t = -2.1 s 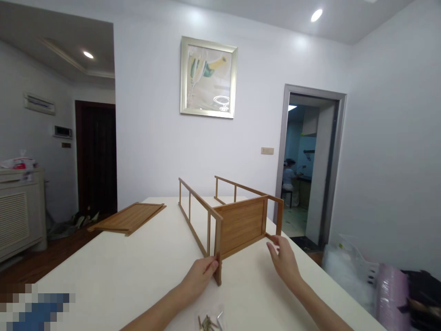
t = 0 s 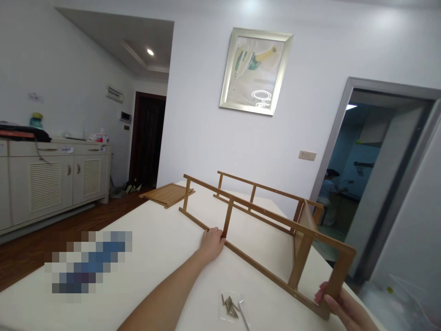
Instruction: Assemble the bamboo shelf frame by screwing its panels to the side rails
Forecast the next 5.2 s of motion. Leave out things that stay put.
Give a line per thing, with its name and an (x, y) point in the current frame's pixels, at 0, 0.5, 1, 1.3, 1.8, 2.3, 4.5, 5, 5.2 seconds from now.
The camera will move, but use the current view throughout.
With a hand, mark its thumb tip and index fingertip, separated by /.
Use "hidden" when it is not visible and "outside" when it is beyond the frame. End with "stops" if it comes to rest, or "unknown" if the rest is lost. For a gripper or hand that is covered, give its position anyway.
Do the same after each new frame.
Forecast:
bamboo shelf frame with side rails: (260, 232) (250, 230) (246, 225) (245, 224) (247, 226) (246, 225) (251, 222) stops
left hand: (224, 238)/(223, 238) (226, 242)/(224, 246) (227, 252)/(226, 258) (231, 256)/(228, 264) (231, 259)/(229, 263) (217, 245)/(213, 252) (173, 210)/(176, 211) unknown
right hand: (324, 293)/(320, 293) (322, 275)/(324, 272) (332, 275)/(339, 273) (273, 265)/(269, 262) (257, 263)/(259, 271) (256, 265)/(256, 269) (204, 247)/(201, 250) stops

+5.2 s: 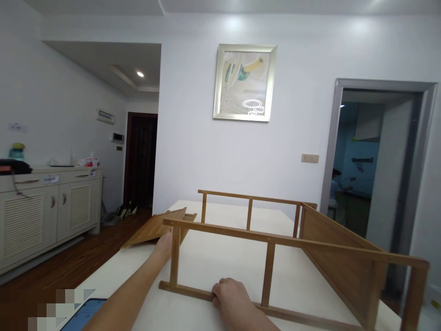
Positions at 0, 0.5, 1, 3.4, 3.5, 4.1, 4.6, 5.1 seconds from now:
bamboo shelf panel: (154, 220) (150, 214) (170, 175) (373, 320) (360, 311) (293, 262) (260, 237) (259, 232)
right hand: (218, 299)/(215, 302) (222, 296)/(218, 294) (239, 285)/(235, 295) outside outside (336, 301)/(319, 284) (283, 272)/(273, 252) (279, 270)/(271, 249)

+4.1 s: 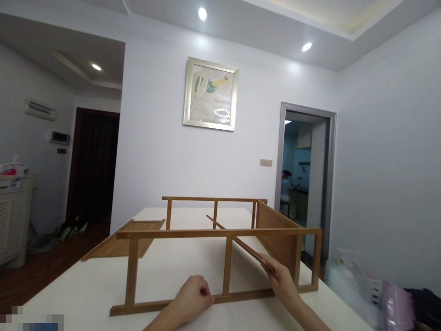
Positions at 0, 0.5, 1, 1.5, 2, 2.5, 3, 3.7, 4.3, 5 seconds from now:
bamboo shelf panel: (241, 244) (219, 229) (219, 226) (225, 230) (225, 230) (221, 232) (215, 236) (220, 232) stops
left hand: (209, 296)/(209, 300) (217, 272)/(217, 271) (222, 267)/(228, 267) (227, 276)/(235, 280) (229, 279)/(231, 258) (234, 282)/(228, 252) (227, 280)/(234, 267) (228, 259)/(224, 241) (227, 260)/(224, 243) (223, 261)/(222, 242)
right hand: (265, 264)/(256, 255) (235, 254)/(229, 240) (232, 253)/(227, 238) (234, 252)/(229, 243) (229, 250)/(227, 248) (234, 244)/(222, 252) (229, 251)/(221, 254) (228, 246)/(217, 255) (232, 243)/(218, 249) (227, 247)/(219, 246)

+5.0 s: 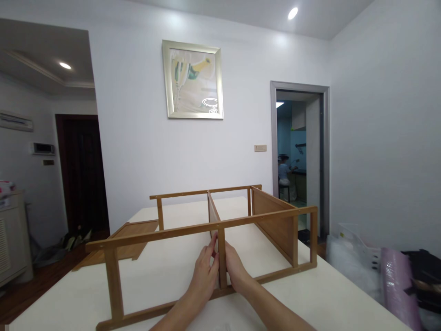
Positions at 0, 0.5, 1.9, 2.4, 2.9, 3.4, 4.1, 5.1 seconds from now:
left hand: (217, 253)/(215, 234) (216, 252)/(213, 234) (217, 258)/(219, 258) (218, 265)/(218, 264) (220, 271)/(226, 257) (219, 268)/(223, 257) (220, 271)/(226, 257) (221, 268)/(227, 263)
right hand: (219, 238)/(211, 238) (219, 236)/(211, 238) (217, 247)/(220, 248) (215, 246)/(221, 246) (216, 246)/(220, 244) (216, 246)/(221, 239) (217, 247)/(221, 241) (217, 255)/(221, 244)

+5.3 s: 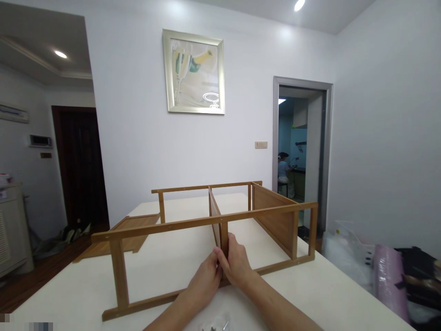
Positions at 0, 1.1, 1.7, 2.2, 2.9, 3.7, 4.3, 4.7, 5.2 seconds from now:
left hand: (223, 261)/(228, 254) (221, 262)/(224, 260) stops
right hand: (219, 246)/(221, 237) (227, 264)/(228, 262) (227, 264)/(228, 269) (227, 263)/(229, 268) outside/(209, 330) outside outside (217, 293)/(209, 290) (230, 222)/(226, 220)

